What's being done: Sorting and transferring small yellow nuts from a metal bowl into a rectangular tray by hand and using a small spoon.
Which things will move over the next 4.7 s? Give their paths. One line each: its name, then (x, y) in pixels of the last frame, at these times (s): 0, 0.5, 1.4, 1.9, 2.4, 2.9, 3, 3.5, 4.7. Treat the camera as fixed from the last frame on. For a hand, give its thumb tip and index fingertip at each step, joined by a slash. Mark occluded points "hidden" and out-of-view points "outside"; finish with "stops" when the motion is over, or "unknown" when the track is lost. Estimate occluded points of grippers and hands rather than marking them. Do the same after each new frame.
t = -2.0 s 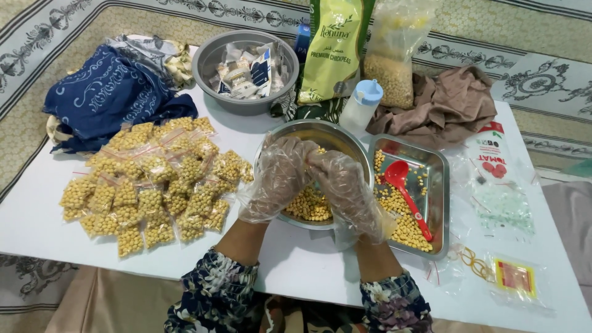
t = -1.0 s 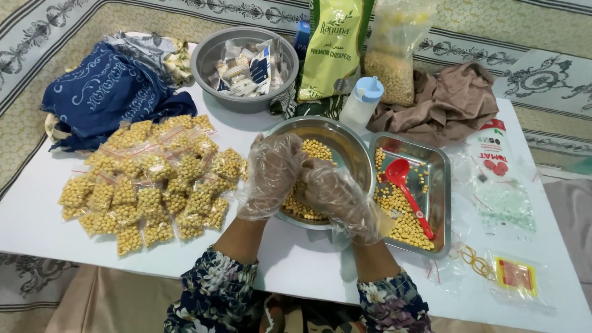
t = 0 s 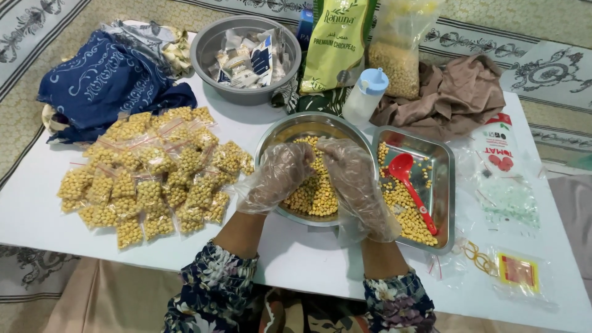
left hand: (316, 172)/(312, 159) (317, 168)/(311, 158) (312, 173)/(308, 160) (316, 167)/(313, 159) (318, 170)/(315, 160) (304, 154)/(302, 146) (315, 163)/(311, 156) (326, 175)/(317, 158) (317, 172)/(314, 163)
right hand: (324, 156)/(317, 146) (326, 167)/(321, 164) (322, 168)/(319, 164) (335, 161)/(317, 157) (324, 162)/(318, 153) (331, 175)/(303, 179) (322, 183)/(311, 184) (319, 158)/(311, 154) (324, 159)/(318, 150)

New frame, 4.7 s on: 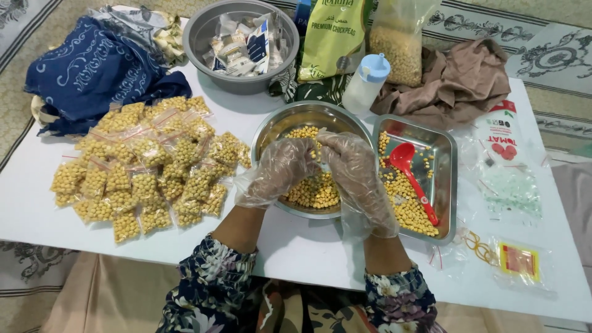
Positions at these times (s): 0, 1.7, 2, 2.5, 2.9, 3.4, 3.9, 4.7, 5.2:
small clear zip bag of chickpeas: (316, 155) (317, 155) (302, 154) (313, 157) (307, 157) (316, 158) (311, 157) (309, 157) (315, 156)
left hand: (315, 162)/(312, 153) (322, 163)/(315, 149) (298, 142)/(303, 139) (316, 168)/(312, 162) (316, 165)/(306, 167) (313, 165)/(318, 157) (317, 157)/(310, 152) (311, 154)/(313, 150) (323, 172)/(321, 155)
right hand: (322, 149)/(316, 139) (323, 144)/(320, 135) (320, 177)/(302, 170) (317, 153)/(313, 148) (330, 176)/(309, 180) (319, 153)/(317, 143) (328, 182)/(324, 174) (335, 171)/(312, 175) (321, 153)/(316, 147)

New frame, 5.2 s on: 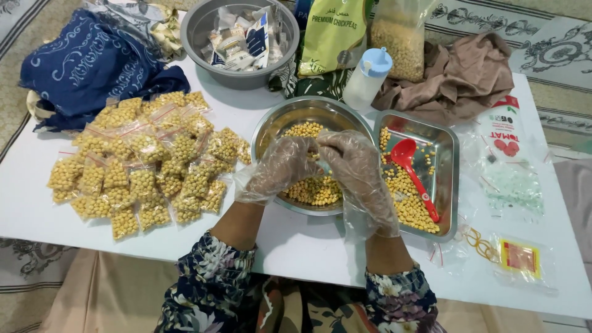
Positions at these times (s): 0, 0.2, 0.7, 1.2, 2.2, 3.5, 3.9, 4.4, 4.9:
small clear zip bag of chickpeas: (314, 154) (313, 154) (316, 153) (318, 154) (322, 154) (322, 152) (322, 152) (325, 145) (321, 147)
left hand: (322, 169)/(321, 153) (321, 165)/(317, 144) (333, 159)/(324, 141) (328, 162)/(331, 149) (327, 140)/(332, 136) (316, 134)/(320, 140) (318, 135)/(319, 141) (310, 132)/(318, 133) (320, 136)/(325, 138)
right hand: (321, 150)/(316, 144) (320, 150)/(314, 140) (321, 149)/(319, 144) (328, 144)/(325, 139) (333, 145)/(330, 140) (328, 134)/(328, 136) (330, 135)/(332, 134) (339, 134)/(335, 134) (331, 132)/(325, 137)

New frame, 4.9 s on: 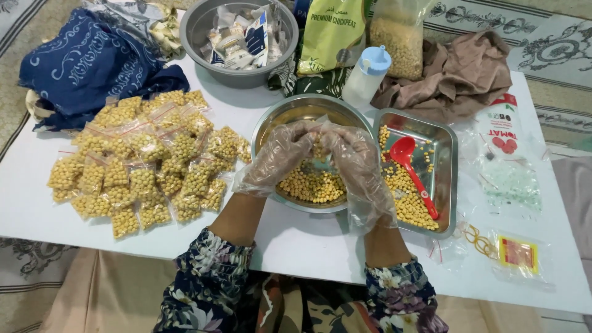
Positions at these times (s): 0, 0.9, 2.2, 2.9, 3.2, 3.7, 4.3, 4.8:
small clear zip bag of chickpeas: (320, 145) (319, 154) (321, 137) (320, 153) (320, 156) (328, 145) (250, 145) (196, 134)
left hand: (319, 134)/(323, 136) (316, 138)/(321, 137) (320, 138)/(321, 133) (315, 135)/(321, 134) (317, 136)/(323, 134) (317, 130)/(318, 126) (223, 132)/(220, 136) (165, 121)/(136, 117)
right hand: (330, 130)/(324, 135) (329, 139)/(331, 135) (319, 147)/(322, 129) (329, 134)/(329, 130) (322, 140)/(324, 137) (331, 139)/(332, 139) (239, 128)/(234, 120) (202, 142)/(188, 130)

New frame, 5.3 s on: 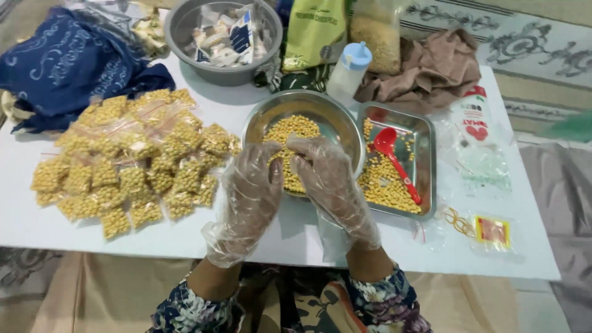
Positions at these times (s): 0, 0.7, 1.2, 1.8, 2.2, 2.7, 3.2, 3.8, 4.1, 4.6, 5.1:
small clear zip bag: hidden hidden (481, 175) (517, 161) (401, 113) (316, 134) (312, 130) (311, 134) (310, 135) (308, 134) (305, 136)
left hand: (278, 158)/(282, 146) (464, 175)/(473, 165) (448, 170)/(444, 160) (486, 172)/(471, 140) (397, 106)/(393, 97) (317, 128)/(315, 119) (298, 125)/(295, 125) (303, 130)/(296, 134) (308, 123)/(294, 139) (311, 126)/(298, 135) (320, 145)/(310, 111)
right hand: (295, 155)/(287, 143) (490, 184)/(487, 178) (470, 174)/(461, 184) (519, 160)/(534, 150) (413, 129)/(432, 105) (309, 124)/(305, 121) (322, 128)/(322, 112) (316, 127)/(306, 129) (315, 130)/(312, 126) (312, 134)/(313, 131) (311, 137)/(308, 132)

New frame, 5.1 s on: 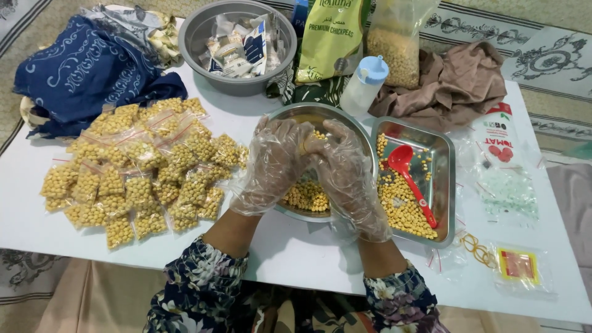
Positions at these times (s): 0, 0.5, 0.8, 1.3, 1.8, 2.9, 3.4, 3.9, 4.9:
small clear zip bag: (306, 151) (310, 151) (311, 152) (303, 152) (307, 157) (310, 161) (318, 164) (306, 159) (315, 163)
left hand: (321, 160)/(312, 125) (319, 157)/(312, 145) (304, 136)/(299, 128) (309, 139)/(303, 125) (313, 160)/(323, 144) (307, 154)/(308, 146) (316, 160)/(302, 166) (301, 153)/(304, 143) (311, 151)/(300, 152)
right hand: (312, 152)/(308, 147) (311, 155)/(307, 140) (313, 146)/(315, 132) (332, 164)/(326, 152) (305, 161)/(305, 152) (330, 167)/(319, 169) (326, 158)/(318, 149) (340, 167)/(326, 160) (326, 164)/(320, 160)

